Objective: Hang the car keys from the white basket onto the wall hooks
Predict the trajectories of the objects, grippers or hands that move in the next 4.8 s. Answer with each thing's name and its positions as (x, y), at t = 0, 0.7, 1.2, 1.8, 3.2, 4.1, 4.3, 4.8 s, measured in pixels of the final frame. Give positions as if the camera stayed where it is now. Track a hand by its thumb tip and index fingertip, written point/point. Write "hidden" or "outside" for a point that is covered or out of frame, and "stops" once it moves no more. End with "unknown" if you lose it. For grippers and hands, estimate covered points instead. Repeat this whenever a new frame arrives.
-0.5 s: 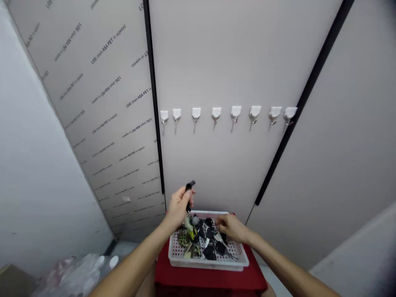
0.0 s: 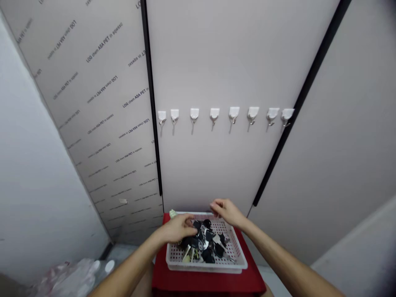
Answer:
keychain with black strap, pale green charm and yellow tag: (175, 218) (183, 229) (183, 229) (175, 222) (183, 222) (166, 166) (165, 172) (163, 167)
left hand: (197, 226)/(198, 220) (200, 149)/(206, 171) (202, 165)/(206, 185) (203, 233)/(203, 233) (186, 182)/(191, 191) (162, 128)/(164, 134) (163, 134)/(165, 141) (160, 152)/(158, 144)
right hand: (211, 203)/(214, 212) (228, 148)/(224, 171) (221, 164)/(220, 185) (212, 241)/(208, 232) (185, 177)/(183, 184) (160, 122)/(157, 132) (163, 131)/(161, 140) (183, 174)/(182, 177)

